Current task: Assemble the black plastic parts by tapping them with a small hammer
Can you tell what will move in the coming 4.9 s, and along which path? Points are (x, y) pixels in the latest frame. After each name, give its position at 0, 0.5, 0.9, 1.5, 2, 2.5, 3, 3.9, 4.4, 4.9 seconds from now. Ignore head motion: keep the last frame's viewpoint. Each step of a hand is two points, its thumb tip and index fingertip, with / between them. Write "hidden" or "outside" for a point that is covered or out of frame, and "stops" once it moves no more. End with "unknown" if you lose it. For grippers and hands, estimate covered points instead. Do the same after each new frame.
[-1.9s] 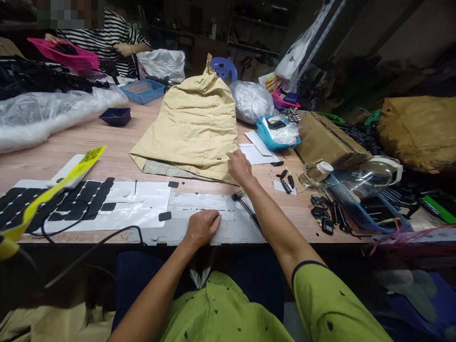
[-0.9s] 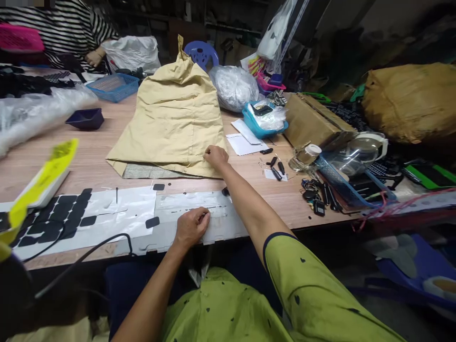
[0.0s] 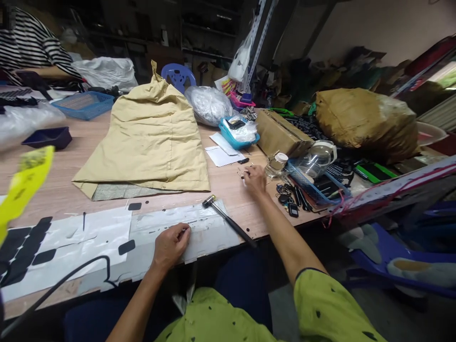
clear glass bottle: (275, 167) (275, 171) (269, 186) (207, 248) (206, 301) (205, 297) (210, 341) hidden hidden hidden
white bottle cap: (281, 157) (280, 160) (275, 174) (213, 242) (217, 319) (226, 308) (251, 199) (249, 205) stops
left hand: (187, 229)/(189, 231) (186, 230)/(188, 233) (187, 229)/(190, 232) (220, 247)/(205, 216) (222, 301)/(222, 279) (213, 319)/(217, 272) outside/(215, 271) unknown
right hand: (248, 172)/(244, 168) (273, 158)/(279, 157) (270, 171)/(274, 173) (199, 231)/(209, 228) (189, 315)/(210, 283) (237, 313)/(203, 304) (249, 195)/(244, 188) (248, 197)/(242, 194) stops

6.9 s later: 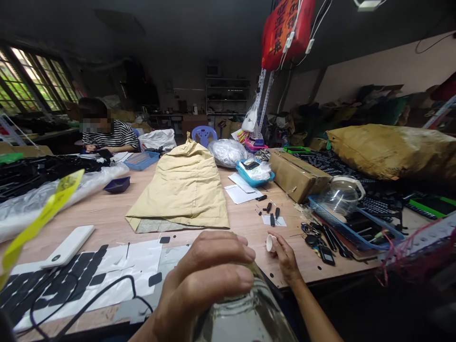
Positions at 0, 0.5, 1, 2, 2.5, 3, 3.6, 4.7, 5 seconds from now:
clear glass bottle: (241, 312) (242, 303) (241, 311) outside (215, 325) (212, 312) (221, 317) (216, 296) (221, 283)
white bottle cap: (271, 244) (270, 244) (275, 239) (217, 308) outside (219, 322) (225, 294) (218, 278) (227, 269)
right hand: (271, 236)/(265, 233) (271, 237)/(265, 233) (270, 240)/(272, 230) outside/(203, 341) outside (210, 290)/(197, 289) (213, 332)/(202, 276) (208, 326)/(221, 247) (212, 306)/(219, 255)

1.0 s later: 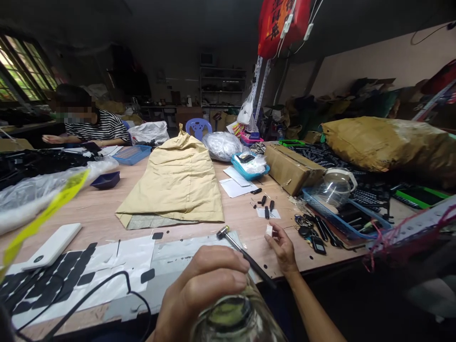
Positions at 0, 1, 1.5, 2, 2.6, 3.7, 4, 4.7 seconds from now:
clear glass bottle: (232, 318) (213, 336) (209, 318) (205, 305) (214, 311) (209, 291) (215, 277) (293, 205)
white bottle cap: (269, 231) (209, 306) outside (211, 320) (217, 291) (211, 273) (221, 263) (299, 194)
left hand: outside/(240, 285) outside/(237, 298) unknown
right hand: (264, 232)/(266, 223) outside/(195, 338) outside (202, 286)/(189, 285) (206, 327)/(195, 272) (202, 319)/(215, 241) (206, 300)/(214, 249) (284, 202)/(299, 195)

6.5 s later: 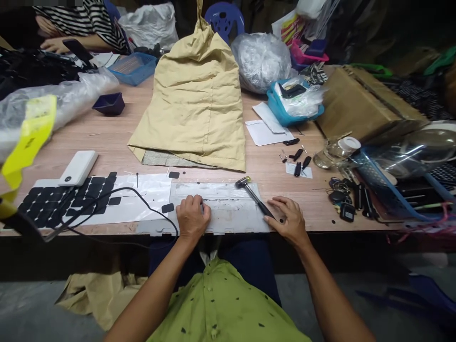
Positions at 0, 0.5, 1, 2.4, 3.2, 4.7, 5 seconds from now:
small hammer with black handle: (259, 203) (259, 203) (259, 203) (259, 203) (259, 203) (248, 222) (244, 216)
left hand: (201, 205)/(202, 205) (191, 146)/(187, 148) (211, 139)/(208, 149) (219, 75)/(229, 66) (174, 178)/(177, 174) (215, 198)/(218, 193) (216, 198)/(219, 194)
right hand: (265, 213)/(266, 202) (265, 214)/(266, 204) (263, 212)/(265, 204) (263, 213)/(265, 205) (263, 211)/(265, 204) (247, 228)/(244, 215) (244, 223)/(240, 205)

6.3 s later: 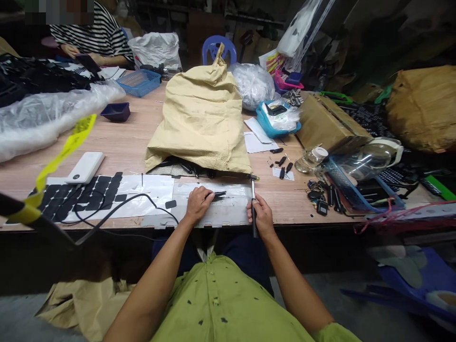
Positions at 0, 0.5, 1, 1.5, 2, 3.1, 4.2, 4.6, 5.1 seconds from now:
small hammer with black handle: (254, 203) (249, 201) (249, 200) (248, 200) (248, 201) (244, 208) (241, 207) (251, 199) (252, 197)
slim black plastic part: (217, 195) (208, 239) hidden hidden hidden hidden hidden hidden hidden
slim black plastic part: hidden hidden hidden hidden (193, 179) (215, 197) (216, 198) (214, 205) hidden
left hand: (211, 193)/(214, 196) (205, 240)/(205, 244) (226, 236)/(225, 240) (195, 171)/(194, 171) (191, 183)/(189, 177) (214, 200)/(214, 197) (216, 202)/(216, 199) (216, 209)/(213, 209) (206, 236)/(202, 246)
right hand: (251, 199)/(250, 193) (247, 203)/(246, 194) (245, 203)/(244, 193) (244, 202)/(244, 192) (243, 202)/(243, 191) (239, 213)/(239, 199) (240, 214)/(237, 200) (248, 204)/(245, 191) (249, 203)/(247, 192)

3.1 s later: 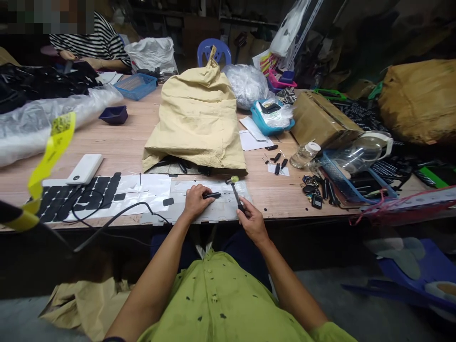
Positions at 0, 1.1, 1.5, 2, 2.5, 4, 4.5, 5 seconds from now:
small hammer with black handle: (240, 204) (237, 203) (247, 195) (248, 193) (248, 195) (233, 216) (238, 206) (242, 200)
slim black plastic part: hidden hidden hidden hidden (181, 171) (213, 199) (214, 199) (210, 231)
left hand: (211, 198)/(211, 194) (213, 200)/(213, 197) (213, 206)/(210, 206) (205, 234)/(201, 244) (185, 172)/(184, 170) (210, 203)/(212, 198) (211, 203)/(212, 199) (210, 233)/(210, 231)
right hand: (235, 209)/(235, 196) (236, 210)/(233, 197) (244, 200)/(242, 188) (245, 199)/(243, 189) (245, 199)/(243, 189) (232, 223)/(226, 207) (238, 211)/(234, 198) (240, 204)/(237, 195)

